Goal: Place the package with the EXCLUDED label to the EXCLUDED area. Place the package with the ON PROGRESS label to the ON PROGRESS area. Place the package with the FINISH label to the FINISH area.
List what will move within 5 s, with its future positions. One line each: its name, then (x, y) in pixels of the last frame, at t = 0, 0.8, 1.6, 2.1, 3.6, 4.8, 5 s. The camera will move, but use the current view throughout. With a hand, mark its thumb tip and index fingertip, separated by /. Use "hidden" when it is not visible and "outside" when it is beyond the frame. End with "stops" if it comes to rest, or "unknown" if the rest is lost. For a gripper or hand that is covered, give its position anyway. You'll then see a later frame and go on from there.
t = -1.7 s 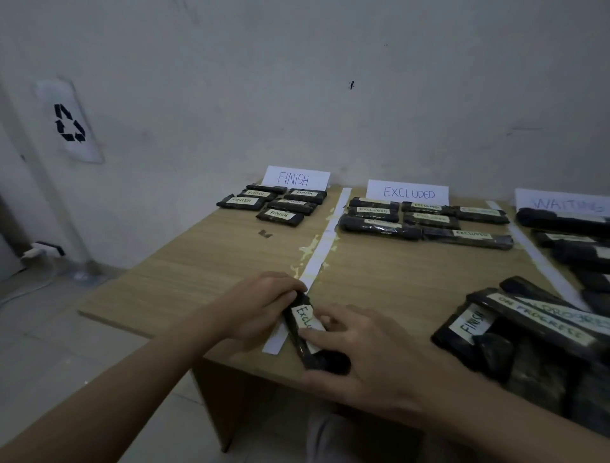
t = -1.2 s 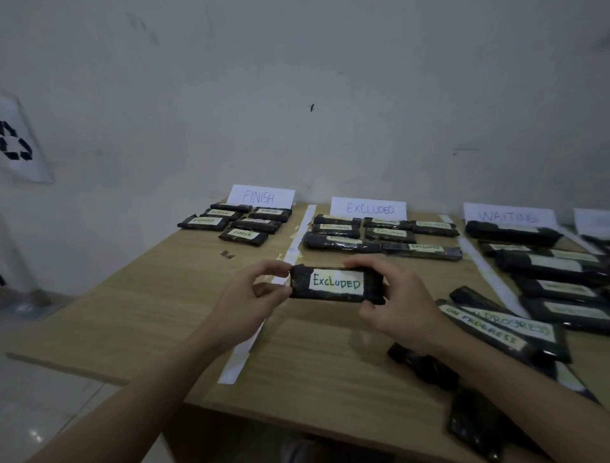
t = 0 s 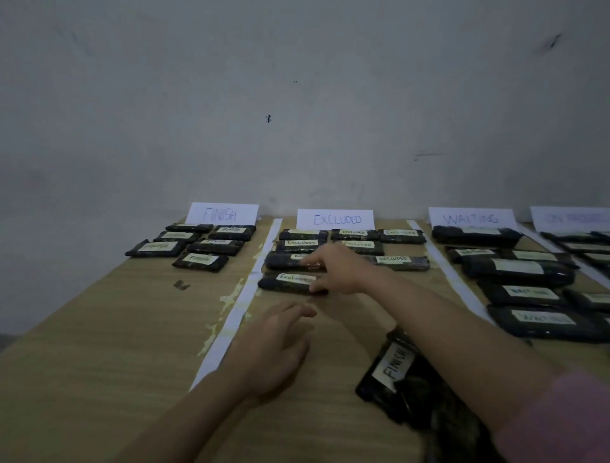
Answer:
black package labeled ON PROGRESS: hidden (499, 347) (475, 287) (408, 284) outside outside outside
black package labeled FINISH: hidden hidden (486, 336) hidden hidden (466, 318) (469, 318)
left hand: (315, 329)/(322, 304) (459, 319)/(467, 310) (425, 276)/(431, 263) (382, 272)/(391, 261) outside (422, 312)/(427, 292) (430, 311)/(435, 288)
right hand: (307, 288)/(300, 258) (506, 365)/(482, 332) (485, 291)/(484, 263) (406, 317)/(402, 265) outside (455, 335)/(435, 314) (467, 326)/(439, 310)

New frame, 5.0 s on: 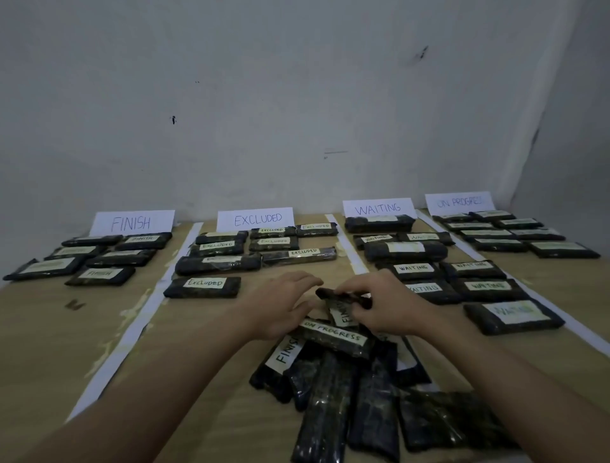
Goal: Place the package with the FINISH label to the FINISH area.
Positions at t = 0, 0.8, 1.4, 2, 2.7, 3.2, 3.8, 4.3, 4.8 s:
black package labeled FINISH: (343, 297) (302, 258) (367, 253) (477, 272) (279, 242) (76, 269) (15, 286) (28, 287) (28, 287)
left hand: (318, 295)/(326, 274) (265, 247)/(277, 244) (346, 238)/(358, 240) (462, 276)/(444, 247) (235, 273)/(232, 255) (40, 331)/(57, 312) (31, 340)/(55, 308) (37, 334)/(59, 313) (192, 296)/(209, 276)
right hand: (350, 304)/(328, 293) (322, 246)/(322, 239) (384, 278)/(370, 245) (483, 289)/(473, 257) (282, 257)/(268, 234) (63, 285)/(72, 267) (11, 292)/(16, 281) (41, 273)/(44, 258) (235, 251)/(232, 243)

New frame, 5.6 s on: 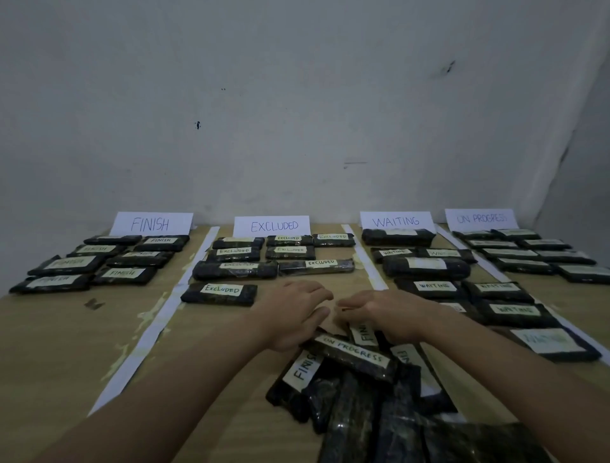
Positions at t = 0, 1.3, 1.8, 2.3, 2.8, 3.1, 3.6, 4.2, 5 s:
small package labeled FINISH: (362, 333) (129, 284) (115, 295) stops
black package labeled FINISH: (299, 373) (299, 373) (299, 373) (299, 373) (295, 365) (266, 305) (211, 300) (27, 307) (24, 305)
left hand: (334, 303)/(336, 292) (95, 339)/(104, 320) (95, 337)/(103, 317) (223, 325)/(233, 306) (287, 367)/(289, 350) (243, 303)/(256, 289) (190, 291)/(207, 278) (8, 367)/(23, 347) (13, 358)/(41, 337)
right hand: (379, 316)/(330, 311) (114, 298)/(125, 274) (110, 301)/(116, 280) (252, 310)/(244, 308) (308, 337)/(298, 328) (304, 329)/(282, 277) (239, 332)/(220, 289) (30, 317)/(36, 288) (61, 301)/(60, 284)

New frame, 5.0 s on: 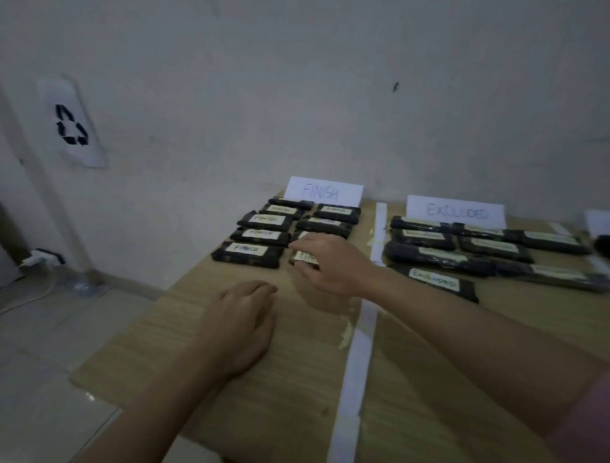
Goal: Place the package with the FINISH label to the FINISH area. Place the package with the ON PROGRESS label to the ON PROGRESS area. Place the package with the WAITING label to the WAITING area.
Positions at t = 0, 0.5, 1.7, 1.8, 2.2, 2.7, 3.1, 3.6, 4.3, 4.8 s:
left hand: (278, 307)/(279, 289) (507, 351)/(491, 313) outside outside (609, 330)/outside outside outside outside outside outside
right hand: (296, 259)/(289, 242) (541, 314)/(511, 284) outside outside outside outside outside outside outside outside

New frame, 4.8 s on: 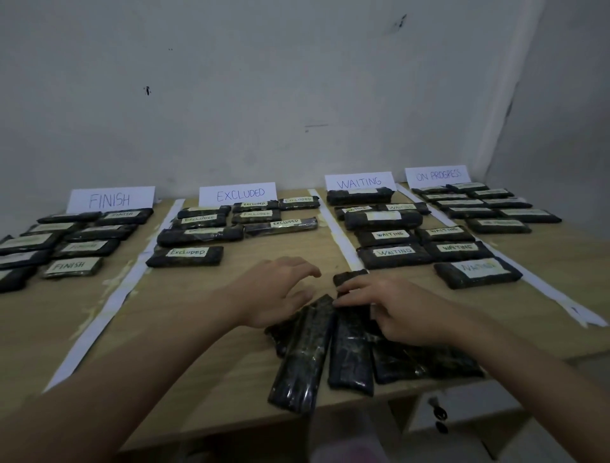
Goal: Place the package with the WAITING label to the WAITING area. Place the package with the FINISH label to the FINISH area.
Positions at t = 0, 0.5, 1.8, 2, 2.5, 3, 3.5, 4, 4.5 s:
black package labeled WAITING: (351, 344) (330, 278) (255, 237) (273, 238) (374, 249) (407, 275) (473, 306) (495, 305) (495, 305)
left hand: (318, 287)/(325, 269) (304, 244)/(325, 255) (236, 228)/(246, 224) (253, 226)/(264, 223) (342, 241)/(344, 231) (357, 252)/(359, 238) (410, 269)/(415, 250) (364, 259)/(380, 252) (323, 270)/(326, 254)
right hand: (371, 302)/(325, 295) (359, 258)/(339, 259) (270, 255)/(263, 222) (286, 263)/(280, 226) (378, 259)/(371, 224) (414, 278)/(396, 244) (492, 313)/(461, 277) (422, 297)/(396, 277) (356, 309)/(352, 263)

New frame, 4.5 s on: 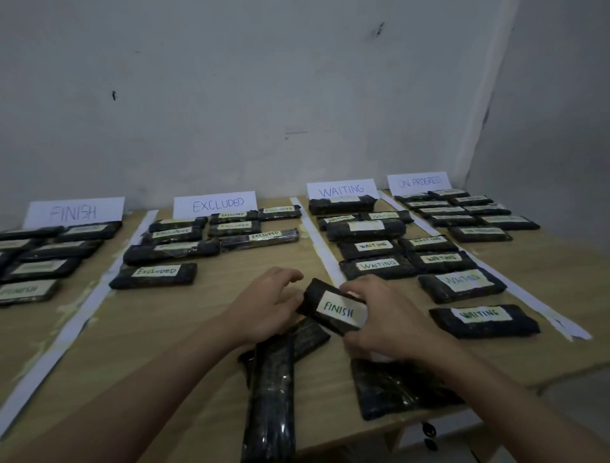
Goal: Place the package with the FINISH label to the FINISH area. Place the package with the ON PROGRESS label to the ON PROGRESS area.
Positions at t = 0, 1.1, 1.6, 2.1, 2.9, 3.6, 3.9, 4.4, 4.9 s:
black package labeled FINISH: (338, 308) (247, 264) (17, 309) outside outside stops
black package labeled ON PROGRESS: (271, 399) (271, 399) (271, 399) (271, 399) (271, 399) (259, 306) (256, 264) (237, 259) (252, 266)
left hand: (303, 289)/(306, 270) (220, 267)/(229, 256) outside outside (191, 328)/(209, 301) (216, 289)/(242, 278) (217, 271)/(222, 254) (204, 279)/(212, 265) (217, 275)/(225, 263)
right hand: (338, 331)/(334, 280) (256, 289)/(246, 245) (3, 329)/(13, 291) outside/(6, 312) (253, 292)/(239, 276) (288, 292)/(263, 281) (280, 247)/(276, 238) (256, 241)/(259, 232) (275, 254)/(266, 239)

